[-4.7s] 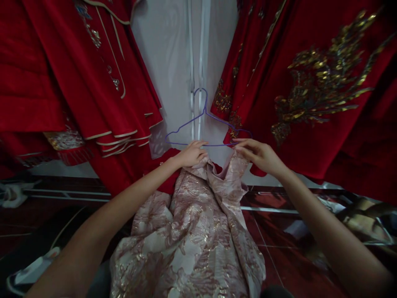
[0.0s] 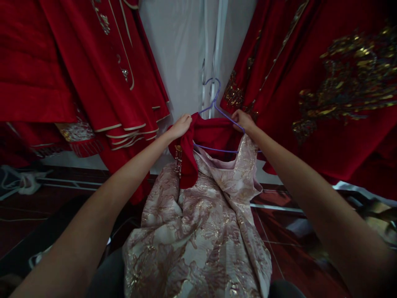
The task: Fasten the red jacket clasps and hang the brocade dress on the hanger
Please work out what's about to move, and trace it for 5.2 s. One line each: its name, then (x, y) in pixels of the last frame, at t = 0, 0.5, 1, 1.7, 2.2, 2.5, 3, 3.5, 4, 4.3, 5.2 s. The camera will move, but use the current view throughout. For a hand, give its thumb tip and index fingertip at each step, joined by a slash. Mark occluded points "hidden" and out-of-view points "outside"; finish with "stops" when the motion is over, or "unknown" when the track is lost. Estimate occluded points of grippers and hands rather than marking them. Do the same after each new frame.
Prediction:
short red jacket with clasps: (198, 139) (210, 139) (215, 146) stops
left hand: (190, 117)/(191, 123) (194, 123)/(196, 125) (197, 126)/(197, 127) (212, 138)/(213, 143) (209, 140)/(211, 143) (211, 142)/(209, 144) (216, 149)/(211, 141) (218, 147)/(215, 145) (220, 146)/(217, 145) (220, 146)/(217, 145) (225, 169)/(226, 162)
right hand: (231, 127)/(232, 120) (278, 128)/(281, 120) (231, 131)/(234, 133) (217, 144)/(220, 141) (224, 148)/(223, 141) (222, 146)/(222, 140) (219, 145)/(220, 141) (220, 143)/(221, 139) (221, 145)/(222, 141) (222, 144)/(222, 141) (242, 160)/(241, 159)

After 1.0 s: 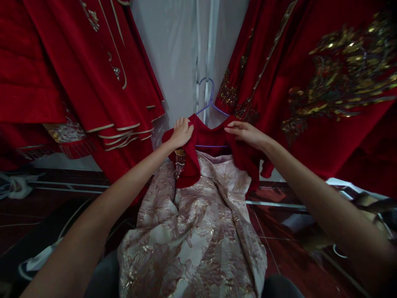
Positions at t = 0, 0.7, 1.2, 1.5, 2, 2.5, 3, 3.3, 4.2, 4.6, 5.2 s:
left hand: (191, 125)/(191, 126) (206, 137)/(207, 142) (203, 139)/(205, 142) (205, 140)/(204, 142) (211, 148)/(205, 140) (213, 145)/(209, 144) (214, 145)/(211, 143) (215, 145)/(212, 143) (219, 167)/(221, 161) (250, 174)/(244, 156) unknown
right hand: (224, 130)/(227, 131) (211, 143)/(214, 139) (218, 146)/(217, 140) (216, 145)/(216, 139) (214, 143)/(214, 139) (214, 141)/(215, 137) (215, 143)/(216, 139) (216, 142)/(217, 139) (236, 158)/(236, 157) (250, 145)/(247, 147) (259, 153)/(248, 148)

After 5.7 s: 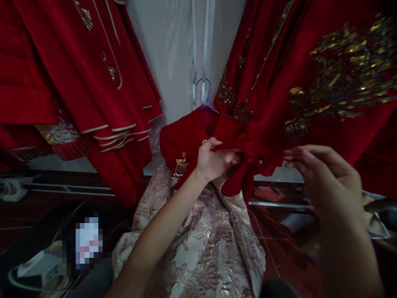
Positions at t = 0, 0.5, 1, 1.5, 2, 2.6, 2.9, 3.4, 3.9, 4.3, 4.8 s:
left hand: (224, 143)/(235, 149) (211, 169)/(212, 167) (190, 161)/(188, 157) (189, 161)/(187, 157) (189, 158)/(188, 156) (185, 168)/(185, 164) (184, 185)/(183, 178) (189, 185)/(187, 182) stops
right hand: (299, 155)/(294, 151) (232, 168)/(230, 164) (207, 164)/(212, 161) (193, 159)/(192, 155) (193, 158)/(192, 157) (208, 167)/(205, 164) (213, 181)/(211, 176) (206, 184)/(208, 178) (207, 182)/(210, 179) (193, 182)/(193, 179) (193, 182)/(191, 180)

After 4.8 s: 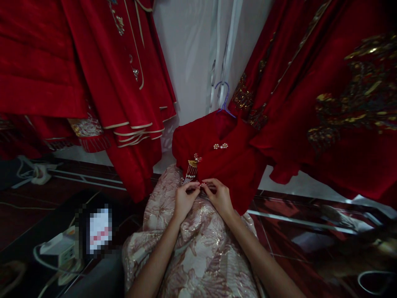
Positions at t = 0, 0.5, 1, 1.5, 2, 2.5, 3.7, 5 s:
short red jacket with clasps: (216, 155) (216, 154) (217, 156) (217, 156) (217, 156) (221, 155) (226, 157) (222, 134)
left hand: (199, 188)/(200, 184) (199, 189)/(200, 183) (202, 188)/(203, 188) (203, 190)/(202, 188) (199, 190)/(200, 188) (202, 163)/(202, 162) (223, 149)/(222, 148) unknown
right hand: (205, 185)/(203, 182) (218, 178)/(219, 178) (207, 189)/(207, 185) (207, 189)/(206, 185) (204, 192)/(205, 186) (219, 191)/(221, 185) (207, 194)/(207, 188) (251, 128)/(261, 121)

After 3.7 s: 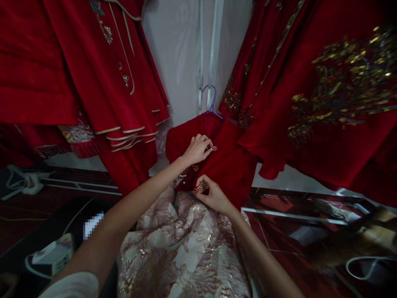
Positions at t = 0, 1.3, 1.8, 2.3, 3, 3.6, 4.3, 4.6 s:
pink and gold brocade dress: (194, 235) (194, 235) (194, 235) (197, 222) (193, 231) (198, 229) (198, 228) (198, 225)
short red jacket with clasps: (210, 156) (209, 135) (210, 136) (172, 163) stops
right hand: (197, 192)/(197, 187) (237, 128)/(247, 121) (243, 131)/(252, 131) (259, 127)/(256, 133) (259, 162)/(260, 165) (275, 135)/(273, 134) (256, 126)/(255, 126) (249, 127)/(249, 128)

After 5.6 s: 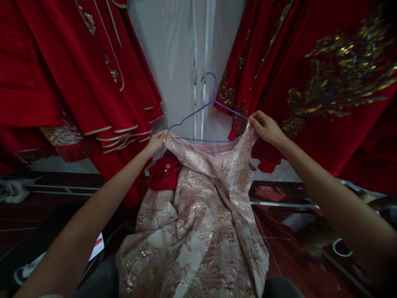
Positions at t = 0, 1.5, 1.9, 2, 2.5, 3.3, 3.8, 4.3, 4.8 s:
pink and gold brocade dress: (201, 220) (205, 219) (203, 220) (197, 227) stops
short red jacket with clasps: (164, 172) (172, 152) (182, 144) (182, 143) (180, 145) (204, 138) (206, 143) (202, 147) (203, 148)
purple wire hanger: (213, 118) (210, 120) (208, 121) (208, 122) (204, 124) (206, 122) stops
left hand: (168, 132)/(170, 137) (177, 113)/(178, 118) (189, 112)/(190, 115) (189, 113)/(190, 118) (186, 115)/(187, 118) (185, 119)/(185, 122) (187, 123)/(188, 124) (198, 144)/(197, 143) (199, 142)/(203, 144)
right hand: (248, 119)/(248, 121) (246, 125)/(245, 126) (228, 136)/(233, 139) (222, 138)/(225, 142) (207, 140)/(207, 146) (267, 121)/(268, 115) (232, 130)/(241, 132) (205, 139)/(213, 141) (209, 144)/(210, 143)

